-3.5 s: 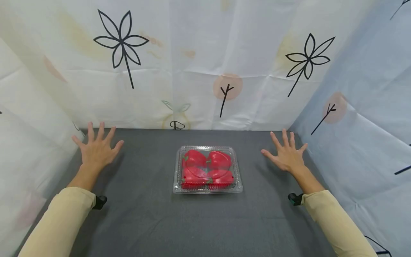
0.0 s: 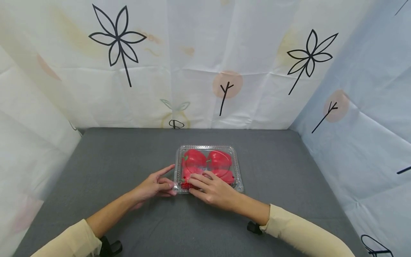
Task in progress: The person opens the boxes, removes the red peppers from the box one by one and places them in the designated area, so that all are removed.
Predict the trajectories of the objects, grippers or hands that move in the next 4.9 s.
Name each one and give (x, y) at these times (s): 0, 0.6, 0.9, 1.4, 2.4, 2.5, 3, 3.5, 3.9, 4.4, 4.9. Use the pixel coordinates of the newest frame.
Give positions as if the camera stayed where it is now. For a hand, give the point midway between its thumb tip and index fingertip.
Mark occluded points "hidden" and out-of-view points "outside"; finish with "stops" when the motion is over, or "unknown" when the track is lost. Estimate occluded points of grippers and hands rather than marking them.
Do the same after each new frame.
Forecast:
right hand: (191, 194) (187, 192) (187, 192) (187, 193) (188, 193) (188, 192) (203, 184) (223, 174) (225, 174) (227, 177) (227, 178)

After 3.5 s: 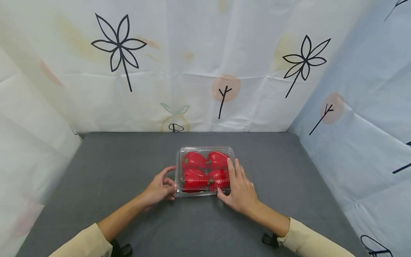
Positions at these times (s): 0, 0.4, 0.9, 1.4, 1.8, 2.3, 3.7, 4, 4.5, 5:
clear plastic clamshell box: (207, 172) (207, 171) (206, 171) (207, 171) (206, 172) (205, 172) (206, 182) (207, 185) stops
left hand: (174, 178) (174, 177) (174, 177) (173, 177) (172, 177) (172, 175) (173, 188) (174, 191) stops
right hand: (222, 175) (224, 176) (226, 179) (226, 180) (228, 180) (229, 171) (235, 130) (228, 135) (223, 144) (223, 146)

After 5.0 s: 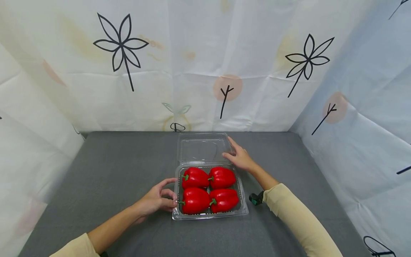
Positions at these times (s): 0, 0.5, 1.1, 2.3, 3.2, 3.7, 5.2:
red bell pepper: (224, 200) (224, 200) (224, 200) (223, 200) (223, 200) (224, 199) (257, 153)
right hand: (225, 146) (229, 155) (227, 184) (221, 199) (221, 202) (222, 199) (259, 151)

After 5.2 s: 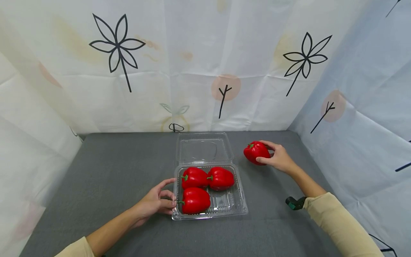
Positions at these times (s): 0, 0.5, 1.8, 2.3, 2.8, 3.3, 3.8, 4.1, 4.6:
red bell pepper: (256, 153) (271, 152) (278, 155) stops
right hand: (258, 151) (273, 148) (273, 144) (242, 157) (224, 174) (220, 176) stops

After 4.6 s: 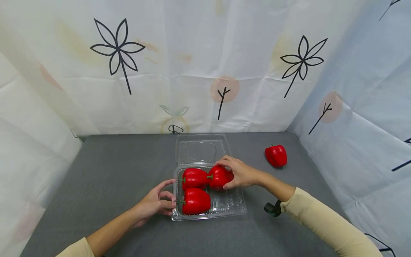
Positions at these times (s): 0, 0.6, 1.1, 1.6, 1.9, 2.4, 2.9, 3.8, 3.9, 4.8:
red bell pepper: (220, 177) (232, 176) (246, 170) (253, 161) (256, 159) stops
right hand: (218, 178) (229, 175) (244, 169) (253, 158) (257, 155) (256, 154) (256, 153) (234, 155) (230, 158) (204, 194)

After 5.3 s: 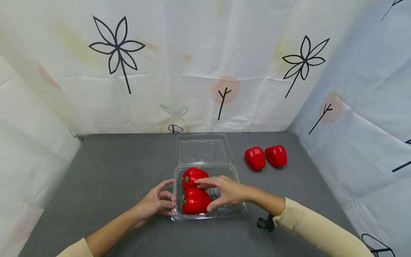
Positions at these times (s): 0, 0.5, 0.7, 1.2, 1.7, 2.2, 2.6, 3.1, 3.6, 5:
red bell pepper: (196, 201) (196, 201) (196, 202) (196, 201) (197, 201) (197, 202) (198, 201) (200, 199) (207, 197) (274, 176)
right hand: (199, 197) (196, 197) (195, 199) (195, 201) (195, 202) (195, 202) (196, 200) (198, 199) (204, 196) (276, 173)

